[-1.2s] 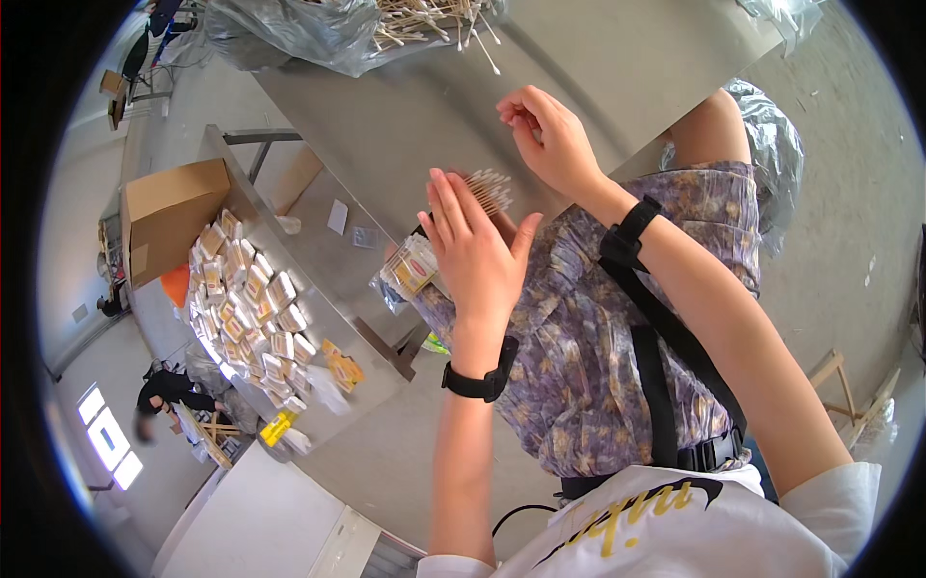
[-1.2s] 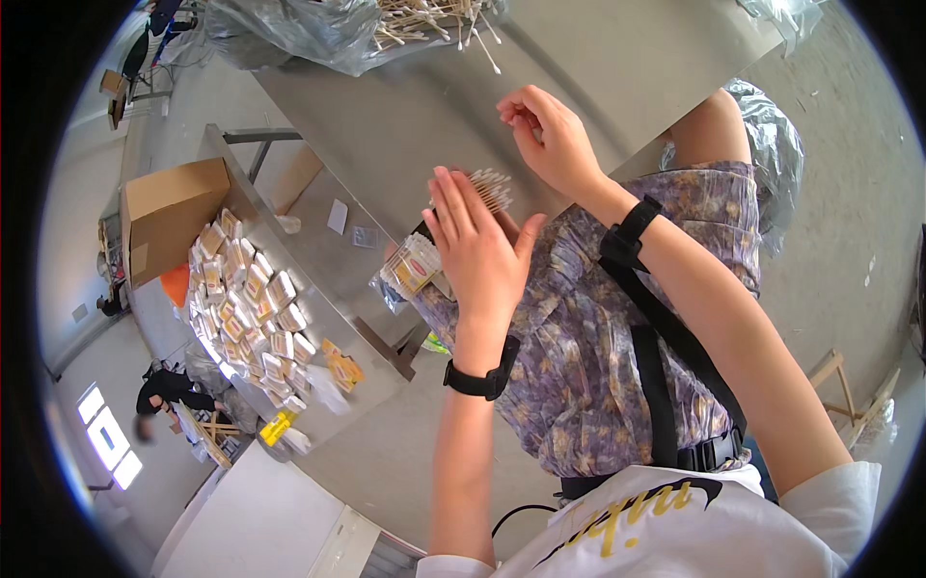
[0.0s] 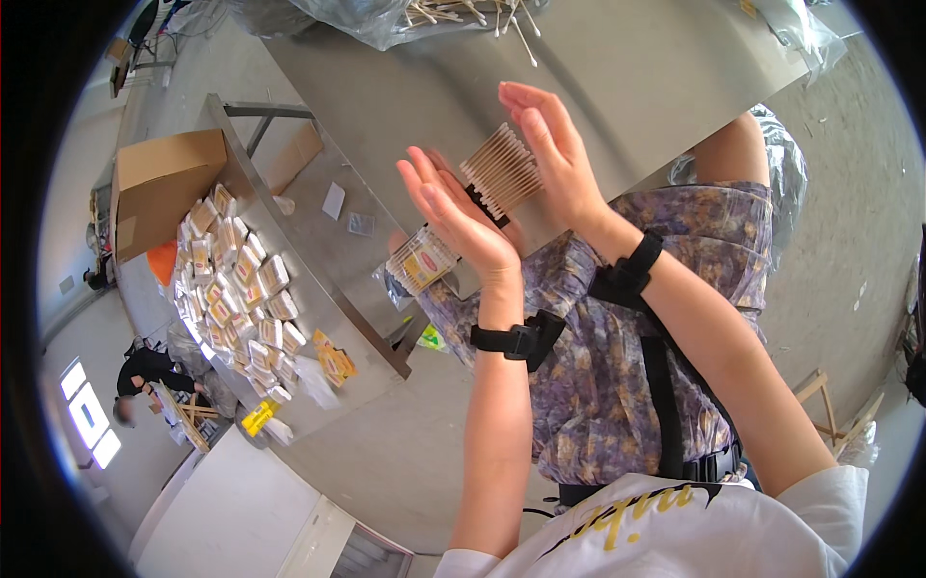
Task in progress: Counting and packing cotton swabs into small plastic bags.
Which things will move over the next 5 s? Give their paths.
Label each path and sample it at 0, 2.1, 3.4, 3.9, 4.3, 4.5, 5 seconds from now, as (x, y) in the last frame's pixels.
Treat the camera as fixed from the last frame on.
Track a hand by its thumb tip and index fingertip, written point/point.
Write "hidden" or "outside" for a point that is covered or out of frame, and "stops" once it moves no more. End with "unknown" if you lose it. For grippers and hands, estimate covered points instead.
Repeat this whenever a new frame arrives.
large bunch of cotton swabs: (502, 171) (527, 170) stops
right hand: (522, 110)/(507, 88) (567, 150)/(563, 161) (567, 142)/(555, 152) (564, 137)/(551, 142) stops

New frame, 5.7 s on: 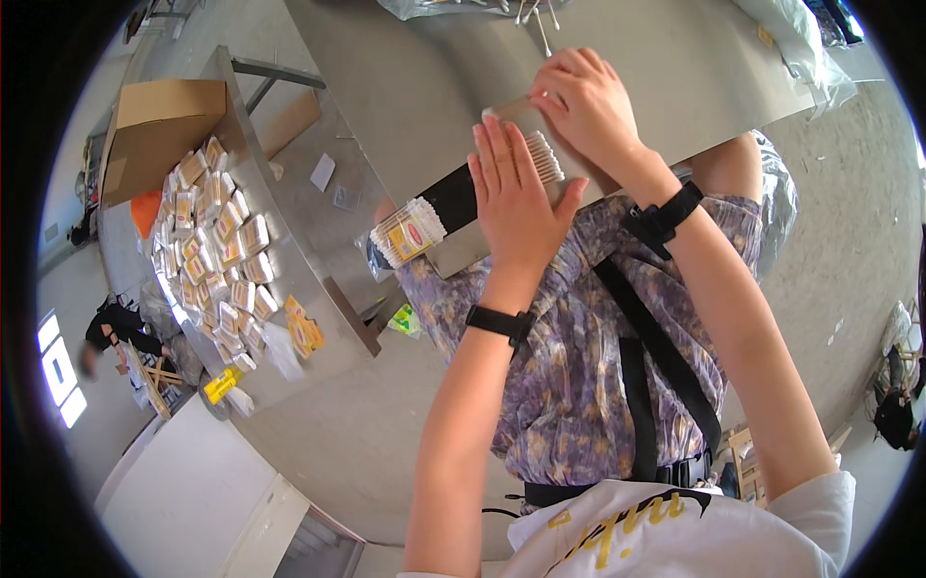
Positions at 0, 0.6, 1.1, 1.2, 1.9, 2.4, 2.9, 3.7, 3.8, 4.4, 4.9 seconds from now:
small plastic swab bag with yellow label: (407, 234) (407, 234) (407, 234) (407, 234) (407, 234) (413, 232) (406, 236) (405, 234) (408, 232) (392, 246) (539, 240)
large bunch of cotton swabs: (535, 162) (505, 177) (476, 189) (468, 189) (479, 189) (451, 212) hidden hidden hidden hidden hidden
small bunch of a few cotton swabs: (550, 97) (537, 72) stops
left hand: (579, 177)/(503, 124) (409, 203)/(393, 178) (415, 196)/(405, 166) (423, 183)/(419, 153) (352, 211)/(349, 208) (380, 197)/(403, 212) (394, 200)/(396, 212) (436, 243)/(412, 191) (433, 240)/(417, 184) (398, 225)/(385, 221) (496, 214)/(477, 197)
right hand: (541, 97)/(538, 96) (500, 135)/(478, 96) (463, 159)/(445, 120) (461, 160)/(443, 120) (465, 156)/(442, 117) (435, 175)/(412, 140) (391, 163)/(379, 143) (450, 167)/(435, 140) (506, 153)/(477, 129) (597, 219)/(559, 186) (532, 224)/(489, 188)

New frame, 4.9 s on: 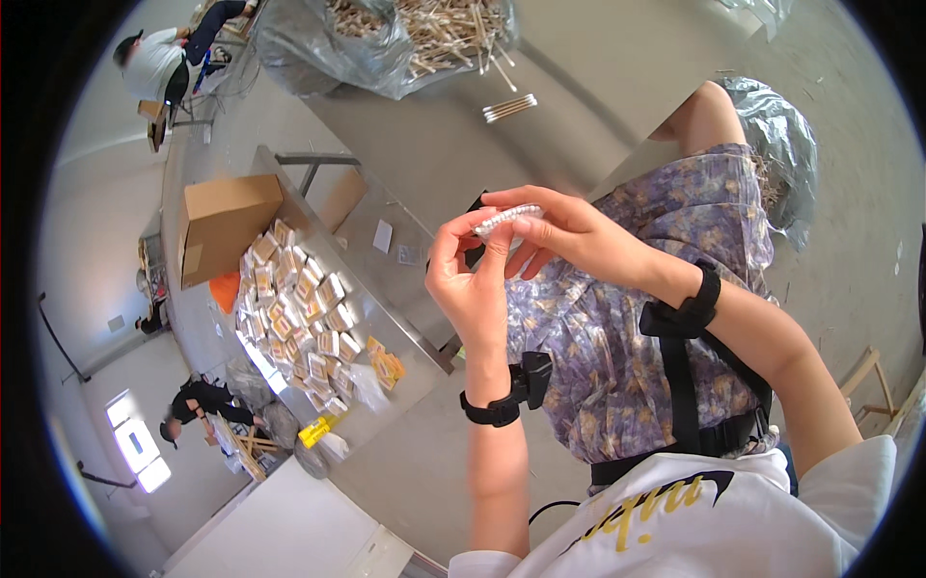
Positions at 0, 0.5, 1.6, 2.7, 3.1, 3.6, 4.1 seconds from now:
small plastic swab bag with yellow label: (505, 224) (554, 169) (539, 184) (548, 165) (541, 174) stops
left hand: (501, 224)/(485, 215) (531, 176)/(529, 167) (504, 196)/(511, 183) (529, 215)/(520, 208) (525, 225)/(499, 218) (515, 223)/(507, 215) (512, 220)/(510, 217)
right hand: (518, 221)/(490, 206) (543, 157)/(521, 156) (539, 171)/(524, 173) (548, 228)/(525, 175) (559, 182)/(526, 168) (543, 216)/(522, 174) (540, 246)/(525, 176)

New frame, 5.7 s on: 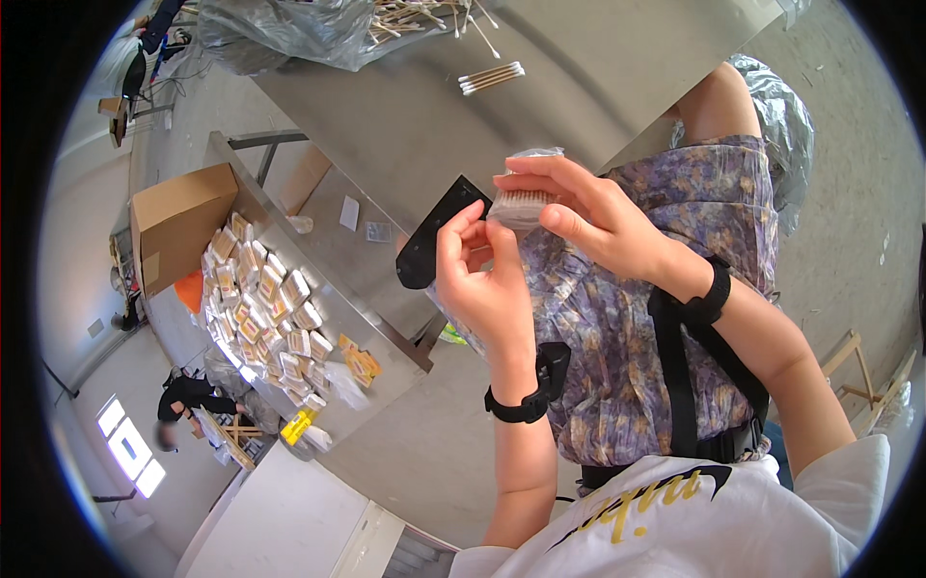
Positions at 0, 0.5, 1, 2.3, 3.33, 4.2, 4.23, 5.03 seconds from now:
small plastic swab bag with yellow label: (525, 195) (524, 196) (514, 212) (508, 188) (507, 181) (520, 231) (516, 244) (512, 297)
left hand: (492, 220)/(485, 214) (489, 217)/(485, 217) (509, 228)/(480, 193) (495, 199)/(491, 185) (484, 194)/(475, 177) (500, 239)/(496, 231) (502, 250)/(496, 242) (496, 312)/(482, 310)
right hand: (535, 215)/(511, 163) (522, 239)/(506, 177) (536, 153)/(496, 177) (525, 183)/(525, 176) (519, 170)/(520, 157) (535, 206)/(531, 204) (533, 216)/(530, 214) (533, 274)/(526, 273)

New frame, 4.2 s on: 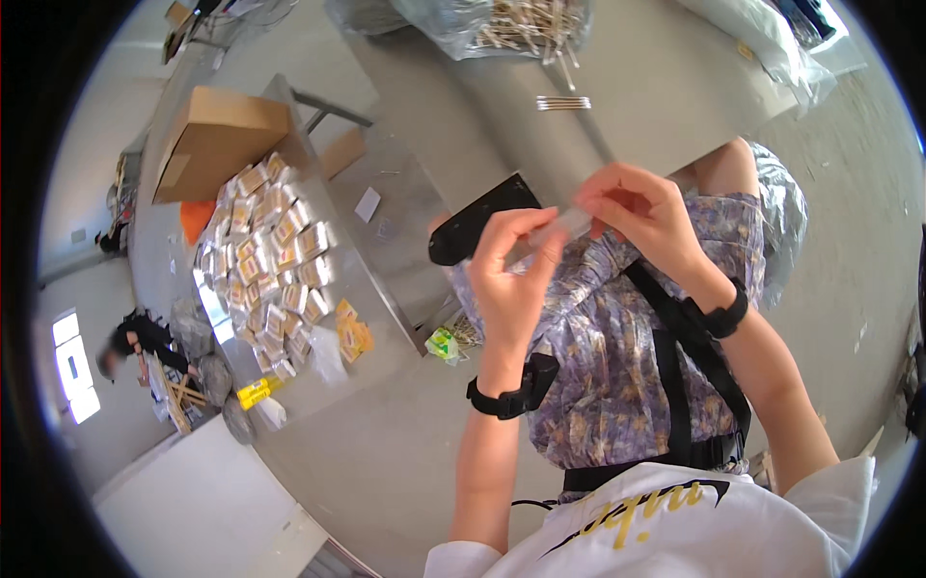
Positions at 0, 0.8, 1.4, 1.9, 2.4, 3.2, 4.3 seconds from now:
small plastic swab bag with yellow label: (569, 225) (542, 283) hidden hidden hidden hidden hidden
left hand: (556, 228)/(553, 220) (520, 297)/(507, 293) (327, 271)/(308, 267) (514, 228)/(500, 214) (495, 249)/(497, 252) (486, 260)/(491, 260) (487, 259)/(492, 257)
right hand: (588, 206)/(586, 205) (569, 262)/(563, 260) (662, 226)/(651, 224) unknown

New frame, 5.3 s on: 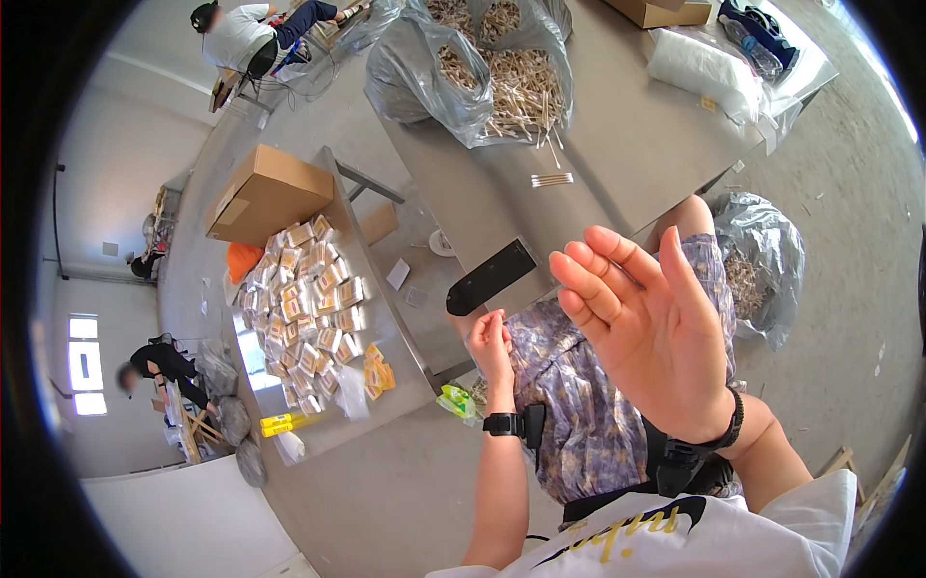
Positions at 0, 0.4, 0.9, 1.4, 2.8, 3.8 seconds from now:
right hand: (681, 229)/(600, 234) (658, 234)/(590, 256) (835, 412)/(535, 535) (836, 318)/(516, 471) (833, 384)/(669, 541) (677, 195)/(622, 208)

